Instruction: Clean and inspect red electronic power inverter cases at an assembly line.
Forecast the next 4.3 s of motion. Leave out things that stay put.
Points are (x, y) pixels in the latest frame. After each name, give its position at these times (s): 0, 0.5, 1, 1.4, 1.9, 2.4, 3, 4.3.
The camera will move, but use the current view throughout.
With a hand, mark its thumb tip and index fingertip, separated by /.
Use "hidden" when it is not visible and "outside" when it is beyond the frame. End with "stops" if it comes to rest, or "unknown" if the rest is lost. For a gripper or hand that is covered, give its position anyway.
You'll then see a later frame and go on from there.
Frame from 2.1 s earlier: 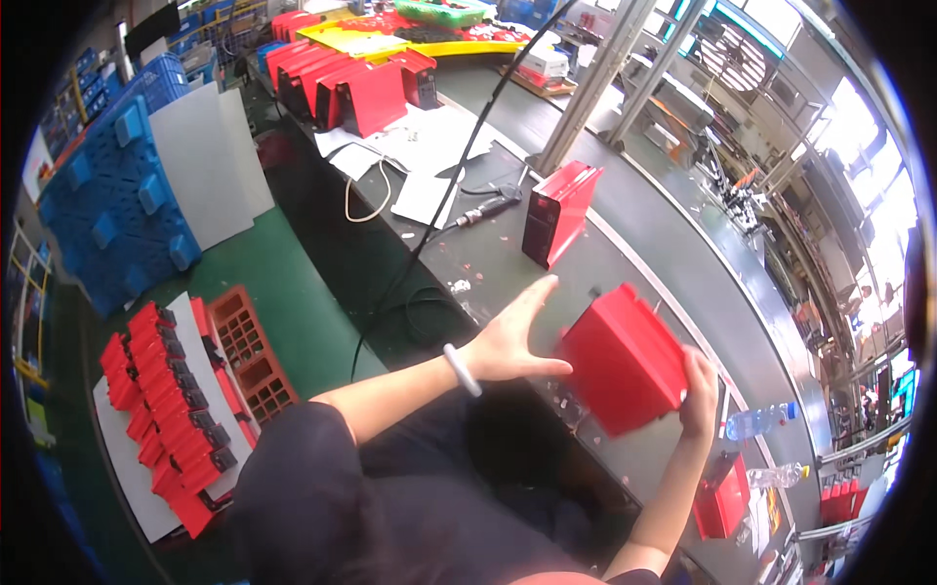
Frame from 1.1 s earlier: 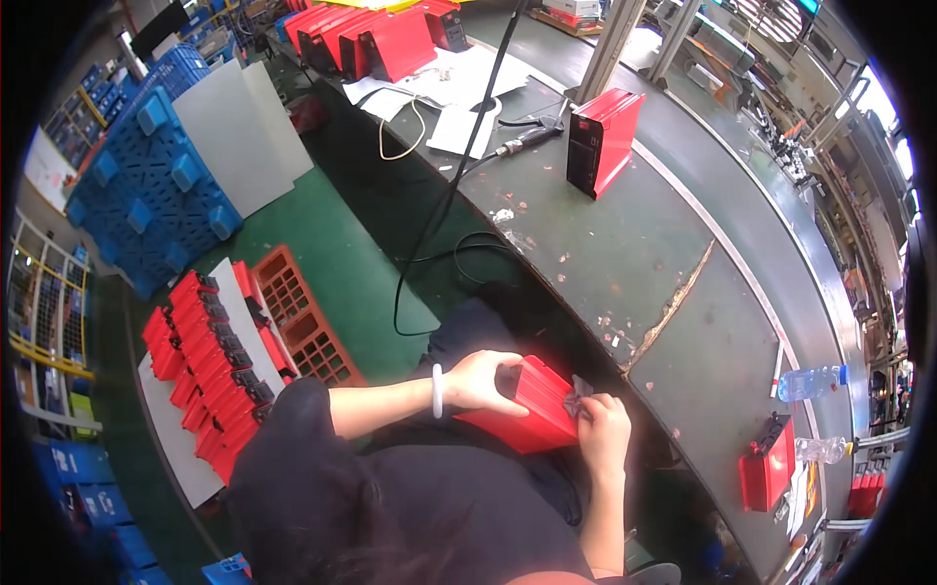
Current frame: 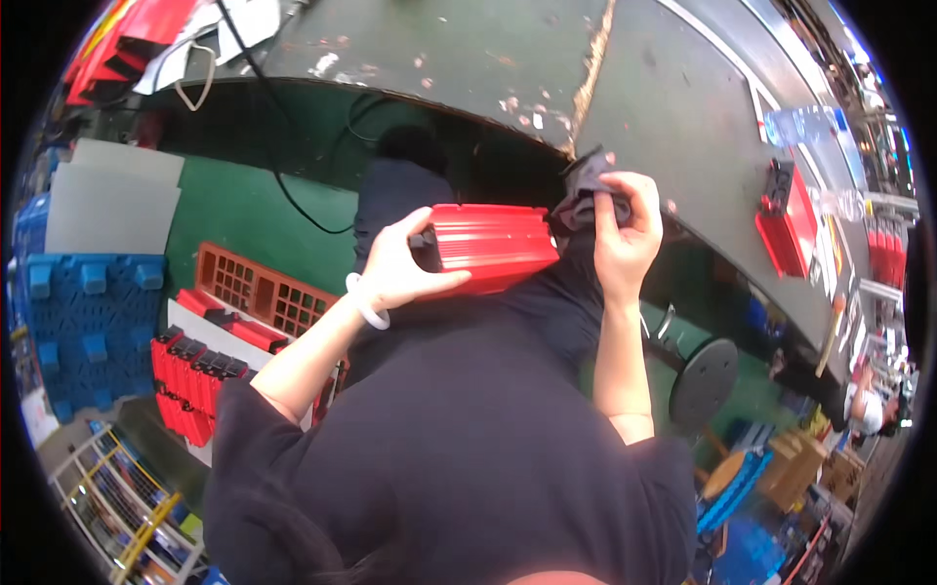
red power inverter: (489, 247) (467, 258) (469, 257) (472, 247) (413, 198) (449, 119) (446, 57) (486, 82)
dark gray cloth: (589, 192) (493, 218) (477, 209) (558, 241) (588, 216) (591, 115) (483, 232) (691, 77)
left hand: (466, 277)/(457, 221) (472, 287)/(460, 233) (465, 282)/(456, 229) (439, 268)/(428, 212) (302, 188)/(342, 167) (338, 116)/(386, 104) (325, 67)/(374, 54) (378, 79)/(430, 70)
right hand: (591, 192)/(595, 181) (497, 246)/(495, 230) (512, 238)/(501, 225) (578, 238)/(572, 232) (601, 209)/(613, 204) (575, 122)/(594, 112) (494, 235)/(492, 223) (695, 65)/(700, 60)

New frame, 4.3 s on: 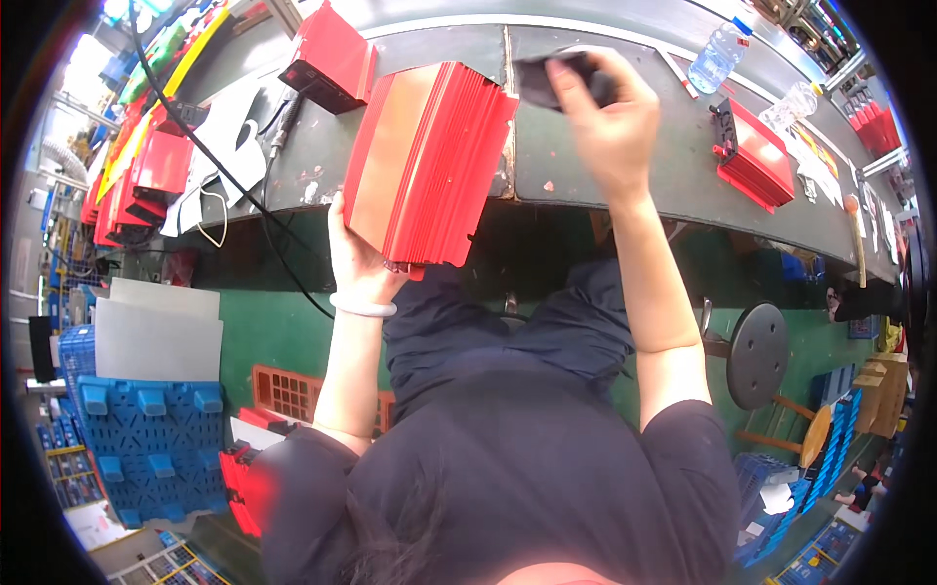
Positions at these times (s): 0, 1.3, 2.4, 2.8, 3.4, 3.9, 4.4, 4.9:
red power inverter: (427, 164) (432, 153) (386, 231) (397, 246) (395, 254) (405, 257) (412, 292) (395, 298)
dark gray cloth: (559, 80) (582, 142) (526, 174) (500, 202) (527, 199) (511, 254) (476, 262) (390, 275)
left hand: (346, 191)/(384, 171) (343, 175)/(385, 163) (282, 272)/(315, 228) (284, 278)/(323, 232) (286, 284)/(323, 238) (322, 310)/(349, 255) (405, 320)/(362, 270) (422, 312)/(367, 280)
right hand: (556, 69)/(559, 61) (605, 149)/(587, 138) (501, 109)/(481, 115) (478, 147)/(456, 153) (513, 208)/(507, 176) (469, 293)/(477, 233) (457, 298)/(445, 245) (404, 281)/(395, 270)

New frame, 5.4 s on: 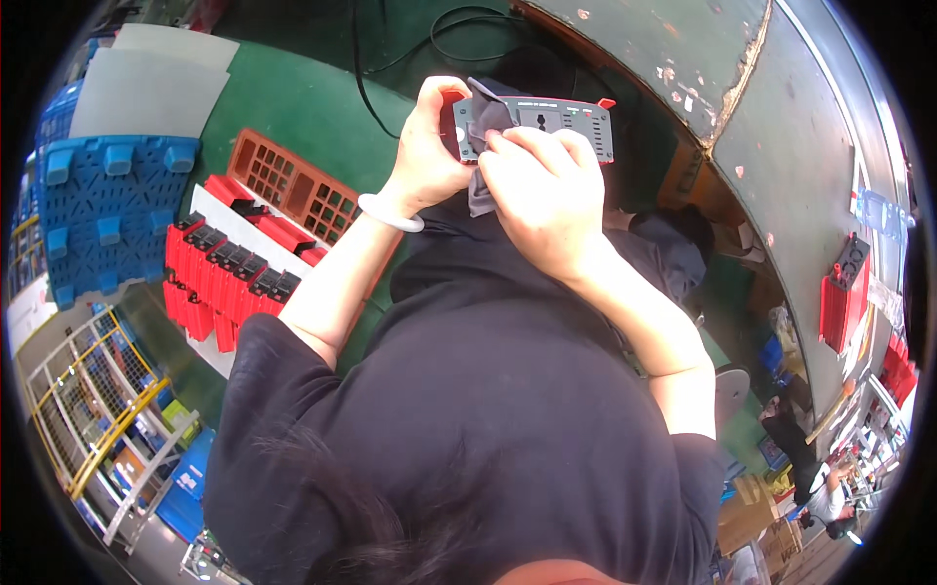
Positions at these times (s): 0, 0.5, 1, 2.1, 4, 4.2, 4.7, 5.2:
red power inverter: (533, 126) (540, 136) (539, 128) (516, 133) (510, 117) stops
dark gray cloth: (488, 135) (643, 118) (495, 156) hidden (810, 161) (795, 175) (787, 204) hidden
left hand: (488, 145)/(468, 92) (522, 164)/(486, 90) (509, 158)/(478, 94) (479, 145)/(458, 82) (482, 117)/(459, 64) (482, 116)/(460, 63) (480, 112)/(458, 59) (485, 105)/(461, 55)
right hand: (501, 182)/(490, 158) (627, 122)/(637, 106) (506, 190)/(497, 173) outside (830, 183)/(828, 175) (819, 188)/(817, 178) (810, 188)/(801, 191) unknown

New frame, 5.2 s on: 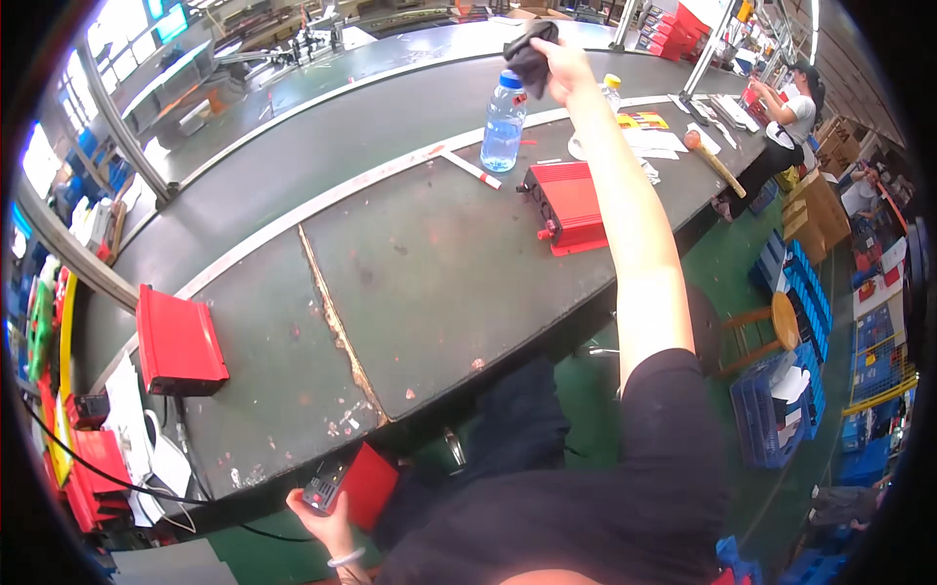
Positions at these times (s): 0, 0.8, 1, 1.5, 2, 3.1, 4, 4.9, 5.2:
red power inverter: (353, 484) (351, 482) (356, 475) (352, 475) (350, 482) (354, 487) (364, 504) (366, 502) (364, 492)
dark gray cloth: (530, 56) (478, 98) (482, 97) (526, 160) (450, 310) (538, 68) (392, 474) (388, 531) (372, 509)
blue-capped plastic bottle: (504, 124) (502, 139) (506, 138) (466, 122) (418, 205) (507, 122) (465, 184) stops
left hand: (342, 494)/(303, 489) (333, 483)/(290, 477) (332, 480)/(298, 478) (329, 474)/(287, 469) (327, 488)/(295, 483) (345, 497)/(305, 490) (382, 521)/(329, 520) (384, 517)/(334, 513) (386, 508)/(338, 506)
right hand: (535, 31)/(526, 37) (492, 87)/(500, 76) (494, 87)/(503, 77) (533, 129)/(517, 145) (451, 260)/(434, 273) (519, 58)/(531, 67) (399, 478)/(385, 470) (411, 520)/(380, 532) (394, 510)/(368, 509)

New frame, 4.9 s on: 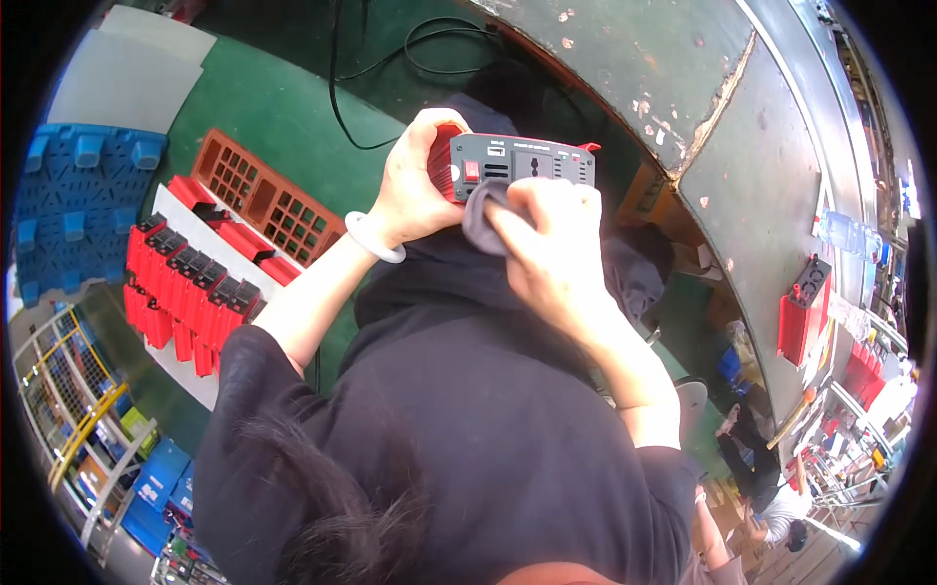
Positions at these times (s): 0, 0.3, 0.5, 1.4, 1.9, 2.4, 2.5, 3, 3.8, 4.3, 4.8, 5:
red power inverter: (512, 165) (524, 157) (526, 156) (539, 160) (532, 154) (520, 165) (519, 161) (494, 161) stops
dark gray cloth: (490, 215) (516, 180) (516, 187) (530, 190) (521, 173) (555, 195) (531, 191) (528, 185) (541, 169) stops
left hand: (490, 195)/(467, 125) (504, 193)/(482, 128) (506, 186)/(477, 120) (515, 184)/(497, 126) (507, 184)/(488, 123) (514, 197)/(481, 123) (508, 195)/(481, 126) (507, 201)/(484, 130) (518, 202)/(493, 126) stops
right hand: (521, 238)/(490, 205) (524, 209)/(520, 176) (522, 226)/(514, 195) (535, 233)/(530, 194) (536, 223)/(524, 183) (567, 234)/(559, 195) (551, 228)/(534, 192) (547, 213)/(526, 199) (557, 197)/(539, 176) (559, 190)/(539, 174) (549, 190)/(529, 176) (550, 190)/(530, 173)

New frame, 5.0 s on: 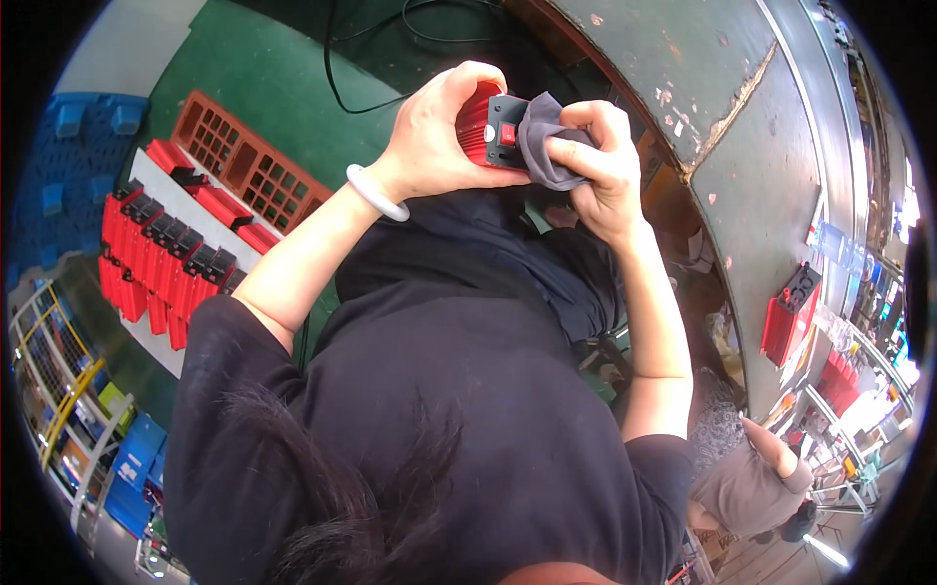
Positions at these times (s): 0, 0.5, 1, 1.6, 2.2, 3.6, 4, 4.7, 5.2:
red power inverter: (498, 130) (491, 129) (497, 125) (495, 122) (499, 121) (513, 126) (521, 125) (510, 125) (507, 125)
dark gray cloth: (550, 142) (536, 151) (545, 132) (536, 131) (539, 134) (550, 121) (565, 110) (547, 122) (562, 101)
right hand: (554, 168)/(536, 149) (557, 175)/(537, 154) (558, 167)/(538, 138) (551, 156)/(534, 131) (554, 150)/(536, 126) (553, 144)/(541, 121) (553, 132)/(547, 114) (559, 147)/(546, 121) (535, 132)/(555, 80)

